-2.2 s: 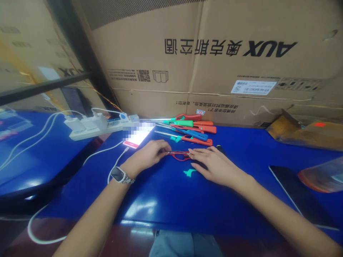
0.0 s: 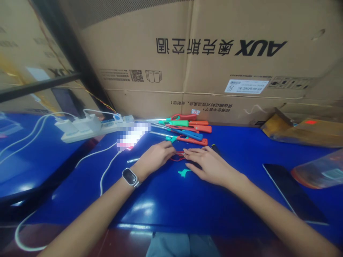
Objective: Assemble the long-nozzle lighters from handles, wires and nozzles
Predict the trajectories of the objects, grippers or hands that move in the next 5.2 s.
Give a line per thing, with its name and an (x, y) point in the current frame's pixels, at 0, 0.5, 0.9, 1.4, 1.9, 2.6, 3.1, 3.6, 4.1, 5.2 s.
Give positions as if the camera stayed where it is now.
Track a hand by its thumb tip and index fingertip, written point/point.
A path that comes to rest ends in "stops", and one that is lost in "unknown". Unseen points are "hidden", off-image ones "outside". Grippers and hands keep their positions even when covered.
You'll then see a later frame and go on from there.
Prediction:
red lighter handle: (180, 156) (179, 155) (179, 155) (180, 152) (181, 152) (176, 151) (176, 151) (184, 148) (179, 149) (182, 151)
long metal nozzle: (133, 160) (134, 160) (133, 159) (137, 155) (137, 154) (159, 149) (167, 140) (157, 135) (157, 135) (154, 135)
small green trigger piece: (183, 172) (183, 172) (183, 172) (183, 172) (183, 172) (180, 156) (181, 162) (176, 150) (172, 139) (175, 146)
left hand: (175, 154)/(175, 156) (173, 152)/(175, 155) (172, 152)/(174, 155) (173, 149)/(175, 153) (173, 150)/(176, 151) (164, 155)/(171, 146) (163, 141)/(169, 142) (179, 155)/(182, 150) (174, 141)/(172, 139) (174, 146)/(175, 147)
right hand: (187, 165)/(181, 157) (186, 164)/(181, 157) (186, 165)/(181, 156) (189, 159)/(183, 154) (188, 173)/(185, 167) (184, 154)/(185, 157) (185, 158)/(186, 162) (180, 149)/(181, 153) (180, 151)/(179, 147) (183, 154)/(180, 151)

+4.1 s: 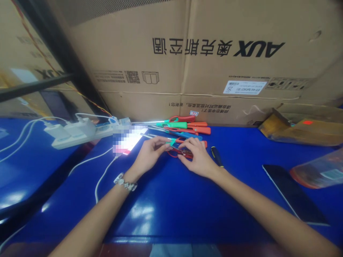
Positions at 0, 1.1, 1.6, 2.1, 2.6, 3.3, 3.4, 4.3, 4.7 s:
red lighter handle: (179, 153) (182, 155) (183, 155) (182, 155) (183, 155) (185, 156) (185, 156) (182, 157) (179, 156)
long metal nozzle: (149, 137) (152, 139) (149, 138) (148, 137) (148, 140) (144, 142) (143, 142) (146, 144) (147, 145)
small green trigger piece: (171, 143) (175, 150) (174, 153) (174, 152) (175, 155) (176, 155) (176, 155) (181, 156) (183, 156)
left hand: (173, 146)/(171, 142) (173, 150)/(174, 150) (171, 151)/(173, 151) (170, 151)/(173, 150) (172, 153)/(174, 153) (174, 154)/(172, 155) (173, 153)/(172, 155) (175, 155)/(176, 157) (173, 156)/(175, 155)
right hand: (180, 155)/(179, 150) (183, 158)/(179, 155) (183, 158)/(180, 157) (184, 158)/(180, 157) (184, 159)/(180, 158) (183, 161)/(183, 155) (183, 161)/(181, 155) (178, 157)/(177, 155) (181, 155)/(182, 157)

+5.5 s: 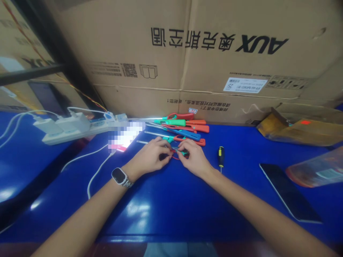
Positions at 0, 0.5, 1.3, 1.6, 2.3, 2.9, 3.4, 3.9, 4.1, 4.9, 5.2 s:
red lighter handle: (176, 155) (175, 155) (187, 154) (185, 155) (184, 156) (184, 156) (181, 155) (180, 158) stops
long metal nozzle: (144, 142) (143, 142) (147, 143) (147, 143) (148, 144) (146, 144) (141, 143) (131, 154) (131, 154) (128, 161) (129, 159)
left hand: (171, 156)/(172, 158) (171, 157)/(171, 159) (179, 160)/(180, 156) (179, 160)/(180, 158) (179, 160)/(180, 158) (179, 161)/(183, 157) (172, 150)/(176, 148) (169, 155)/(172, 156) (169, 157)/(172, 156) (172, 154)/(173, 152) (173, 153)/(175, 154)
right hand: (180, 152)/(179, 154) (178, 154)/(175, 156) (186, 156)/(178, 150) (187, 152)/(188, 151) (188, 152)/(188, 153) (189, 153)/(187, 152) (188, 154)/(179, 147) (188, 157)/(176, 150) stops

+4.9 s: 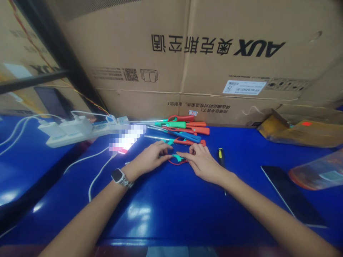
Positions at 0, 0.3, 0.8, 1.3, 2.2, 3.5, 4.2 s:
long metal nozzle: (129, 163) (129, 161) (131, 159) (130, 161) (131, 160) (158, 157) (158, 156)
left hand: (172, 156)/(173, 154) (174, 155)/(175, 156) (170, 154)/(172, 156) (169, 154)/(171, 157) (171, 157)/(175, 159) (167, 157)/(169, 154) (162, 155)/(169, 150)
right hand: (189, 159)/(177, 153) (189, 159)/(177, 153) (189, 159)/(177, 153) (190, 159)/(177, 153) (190, 160)/(178, 152) (184, 163)/(176, 161) (186, 159)/(179, 153)

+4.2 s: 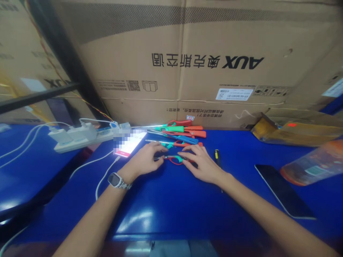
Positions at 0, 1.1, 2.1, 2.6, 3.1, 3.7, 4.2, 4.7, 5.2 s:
red lighter handle: (178, 160) (184, 157) (180, 159) (184, 158) (186, 160) (187, 156) (181, 144) (179, 151) (183, 148)
long metal nozzle: (159, 158) (163, 157) (162, 157) (138, 158) (141, 155) (145, 148) (163, 118) (179, 110) (210, 131)
left hand: (163, 157)/(169, 152) (159, 150)/(167, 149) (165, 158)/(168, 154) (175, 156)/(173, 158) (175, 156)/(173, 158) (174, 153)/(174, 151) (174, 133)/(175, 137) (184, 134)/(183, 140) (187, 153)/(190, 151)
right hand: (185, 160)/(178, 155) (186, 161)/(182, 154) (180, 165)/(173, 157) (180, 163)/(175, 157) (187, 167)/(189, 159) (184, 165)/(184, 159) (182, 152)/(177, 146) (175, 161)/(184, 170) (194, 136)/(192, 143)

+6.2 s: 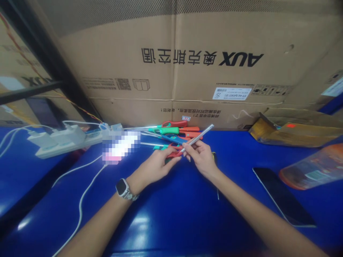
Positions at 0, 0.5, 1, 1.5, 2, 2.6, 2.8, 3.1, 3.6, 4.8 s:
red lighter handle: (174, 154) (174, 152) (174, 151) (173, 153) (171, 154) (171, 153) (170, 154) (167, 155) (169, 156) (170, 155)
long metal nozzle: (199, 136) (200, 141) (201, 141) (201, 142) (201, 143) (199, 140) (199, 140) (200, 141) (201, 142) (149, 121)
left hand: (179, 159)/(182, 157) (177, 158)/(179, 154) (177, 157)/(177, 155) (176, 159)/(175, 158) (179, 158)/(183, 155) (177, 156)/(180, 153) (178, 156)/(180, 154) (177, 156)/(178, 154) (177, 157)/(179, 156) (166, 135)/(171, 145)
right hand: (182, 146)/(185, 150) (182, 144)/(187, 149) (182, 143)/(187, 150) (183, 142)/(188, 150) (181, 145)/(187, 151) (180, 144)/(183, 151) (180, 144)/(184, 150) (182, 141)/(188, 154) (183, 142)/(184, 151) (167, 161)/(164, 165)

